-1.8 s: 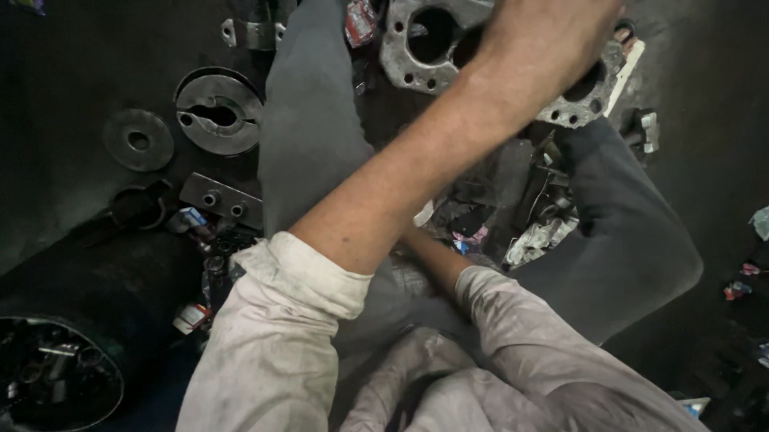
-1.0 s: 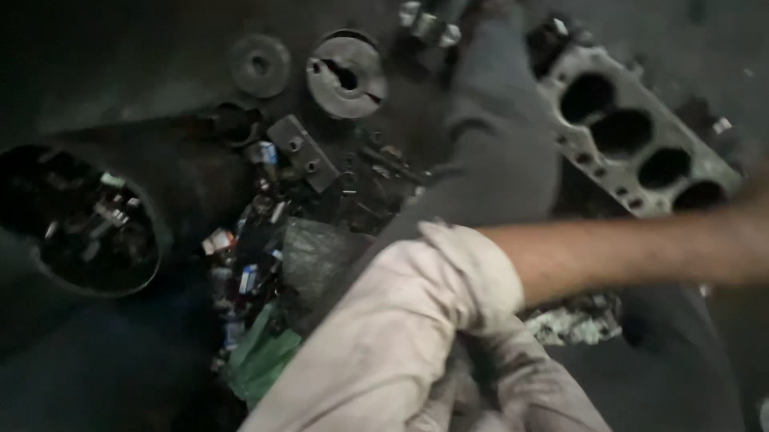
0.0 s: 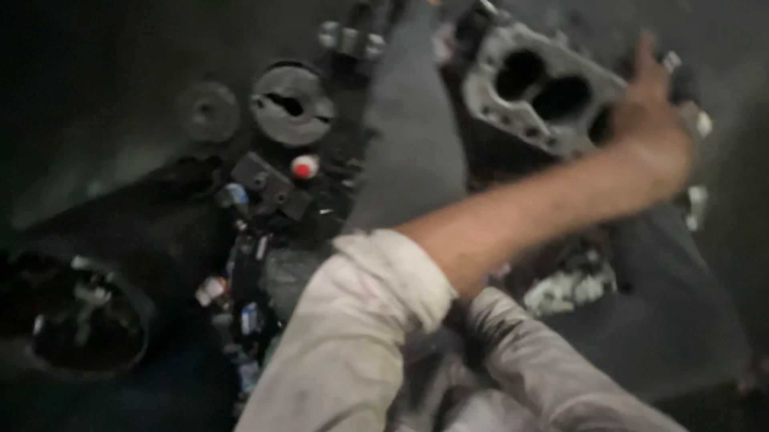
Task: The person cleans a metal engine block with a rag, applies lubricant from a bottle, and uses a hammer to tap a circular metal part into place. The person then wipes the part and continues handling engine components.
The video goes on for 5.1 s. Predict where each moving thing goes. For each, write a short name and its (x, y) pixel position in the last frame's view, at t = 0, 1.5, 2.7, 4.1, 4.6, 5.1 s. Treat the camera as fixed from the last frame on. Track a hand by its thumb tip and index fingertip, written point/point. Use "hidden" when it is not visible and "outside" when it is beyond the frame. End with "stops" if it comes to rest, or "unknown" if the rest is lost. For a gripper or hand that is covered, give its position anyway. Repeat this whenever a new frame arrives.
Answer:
round metal plate with central hole: hidden (452, 230) (580, 86) (515, 68) stops
left hand: (639, 159)/(669, 115) (615, 150)/(622, 102) (607, 46)/outside (511, 88)/(504, 48) unknown
right hand: (444, 200)/(448, 190) (432, 195)/(435, 211) (557, 59)/(563, 56) (591, 343)/(638, 347) outside outside

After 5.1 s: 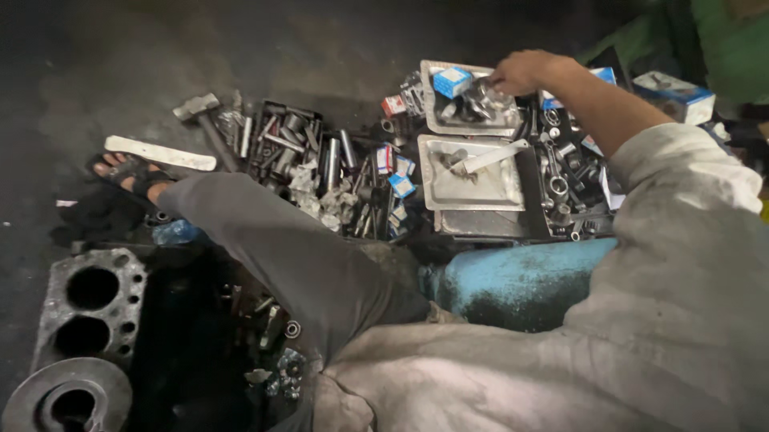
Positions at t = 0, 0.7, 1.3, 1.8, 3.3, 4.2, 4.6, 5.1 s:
crankshaft half (steel disc with shaft): (483, 101) (163, 280) (116, 347) outside (59, 390) outside outside (40, 392)
grey-white rag: (318, 197) (318, 197) (318, 197) (316, 193) outside (82, 408) (82, 364) outside
left hand: (84, 390)/(70, 400) (90, 327)/(140, 274) (30, 392)/(63, 326) outside outside outside outside outside
right hand: (493, 94)/(486, 83) (184, 257)/(173, 249) (134, 199)/(121, 195) (318, 217)/(318, 213) (16, 416)/outside outside (74, 409)/(30, 409) outside

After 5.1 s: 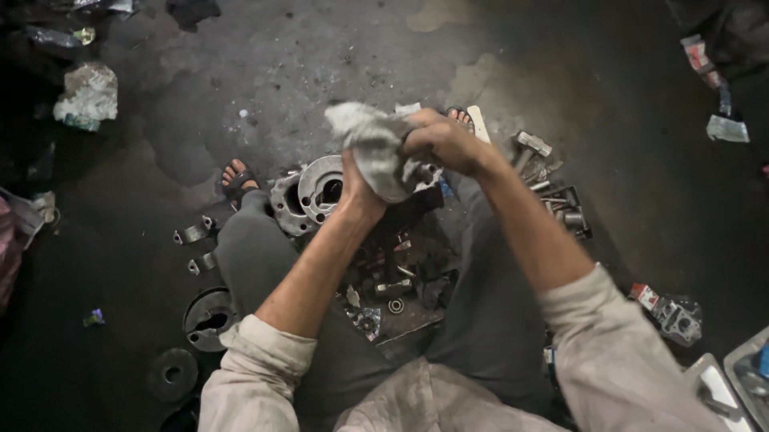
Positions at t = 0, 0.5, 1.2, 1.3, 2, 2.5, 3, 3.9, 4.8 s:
crankshaft half (steel disc with shaft): (387, 175) (383, 155) (384, 174) (386, 177) (374, 168) (383, 157) (326, 138) (409, 188) (532, 133)
grey-white rag: (370, 136) (414, 200) (438, 179) (467, 134) (397, 219) (420, 221) (487, 259) (399, 202) (471, 162)
left hand: (350, 120)/(399, 119) (331, 122)/(384, 103) (339, 128)/(392, 117) (347, 128)/(400, 122) (363, 134)/(354, 108) (395, 154)/(350, 87) (320, 106)/(291, 60) (399, 145)/(413, 121) (414, 191)/(420, 185)
right hand: (407, 144)/(393, 147) (403, 217)/(400, 196) (435, 186)/(457, 178) (468, 162)/(471, 156) (416, 219)/(404, 206) (404, 181)/(395, 175) (532, 232)/(508, 224) (420, 172)/(393, 176) (554, 125)/(533, 116)

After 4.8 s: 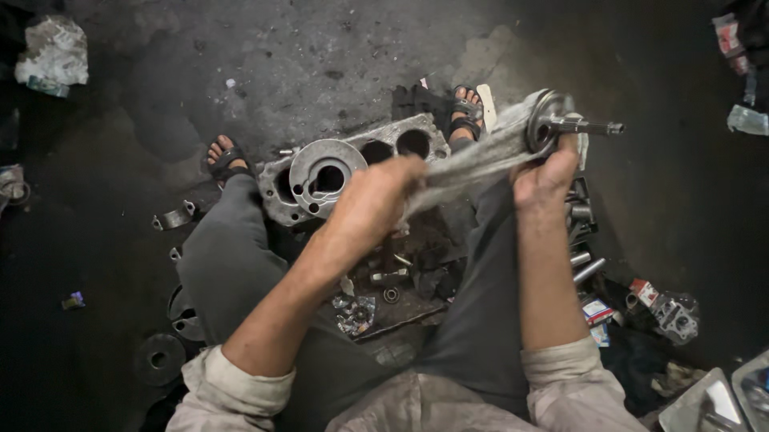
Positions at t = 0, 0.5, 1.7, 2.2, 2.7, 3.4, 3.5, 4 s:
crankshaft half (steel disc with shaft): (550, 124) (596, 127) (415, 197) (405, 172) (347, 155) (373, 169) (377, 168) (367, 165)
grey-white rag: (481, 156) (478, 152) (429, 156) (442, 166) (416, 181) (428, 184) (433, 184) (425, 188)
left hand: (417, 189)/(423, 182) (390, 173)/(359, 176) (429, 202)/(470, 158) (417, 168)/(417, 110) (322, 137)/(355, 79) (379, 156)/(401, 129) (378, 146)/(407, 141) (354, 129)/(382, 129)
right hand: (576, 116)/(553, 104) (610, 122)/(589, 103) (444, 160)/(405, 144) (440, 190)/(421, 167) (405, 211)/(397, 188) (439, 181)/(415, 163) (434, 181)/(410, 164) (400, 201)/(389, 181)

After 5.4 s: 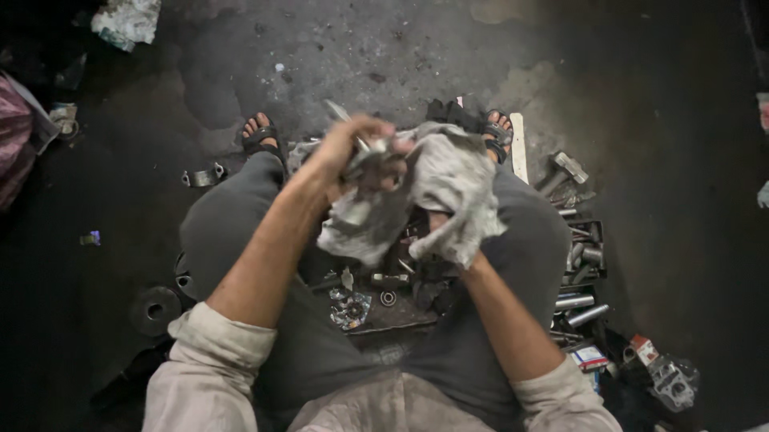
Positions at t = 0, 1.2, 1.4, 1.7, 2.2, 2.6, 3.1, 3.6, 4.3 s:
crankshaft half (steel disc with shaft): (370, 156) (355, 166) (355, 166) (355, 166) (341, 156) (346, 160) (355, 164) (359, 164) (350, 175)
grey-white rag: (442, 192) (423, 222) (452, 189) (520, 202) (530, 305) (530, 305) hidden hidden hidden
short steel cylindrical pin: hidden hidden hidden hidden hidden hidden (667, 419) (437, 203) (481, 154)
left hand: (377, 125)/(395, 136) (422, 152)/(443, 165) (449, 191)/(460, 171) (467, 271)/(477, 250) (345, 178)/(327, 143) (338, 174)/(327, 147) (340, 192)/(345, 144) (364, 173)/(368, 144) (471, 163)/(475, 140)
right hand: (414, 215)/(411, 196) (413, 259)/(412, 239) (440, 240)/(441, 222) (529, 245)/(520, 235) (620, 348)/(635, 344) outside (645, 412)/(640, 409) (438, 219)/(440, 197) (487, 158)/(487, 149)

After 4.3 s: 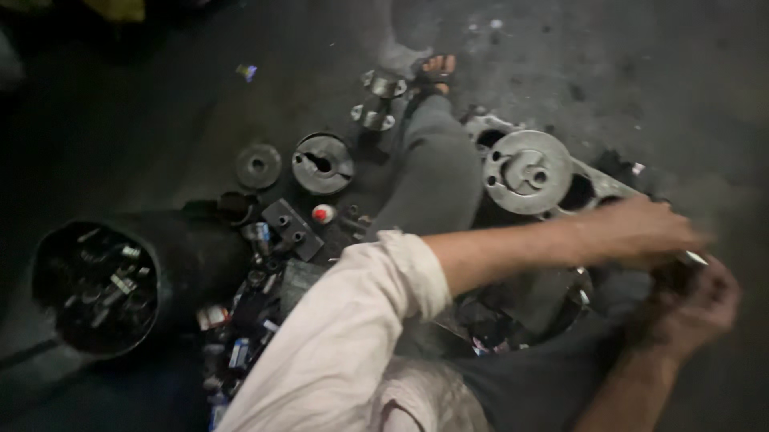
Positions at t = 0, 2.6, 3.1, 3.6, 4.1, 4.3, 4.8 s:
white squeeze bottle with red cap: (323, 214) (310, 203) (477, 265) (763, 229) outside outside outside
short steel cylindrical pin: (693, 257) hidden hidden (625, 182) (625, 233) (628, 219) (632, 209)
left hand: (670, 257)/(697, 240) (696, 259)/(736, 249) (641, 190)/(679, 150) (617, 192)/(614, 176) (611, 231)/(612, 235) (622, 210)/(623, 216) (625, 208)/(621, 209)
right hand: (704, 268)/(704, 257) (419, 228)/(422, 228) (482, 253)/(477, 252) (740, 257)/(703, 198) outside/(727, 226) outside/(726, 221) outside/(752, 213)

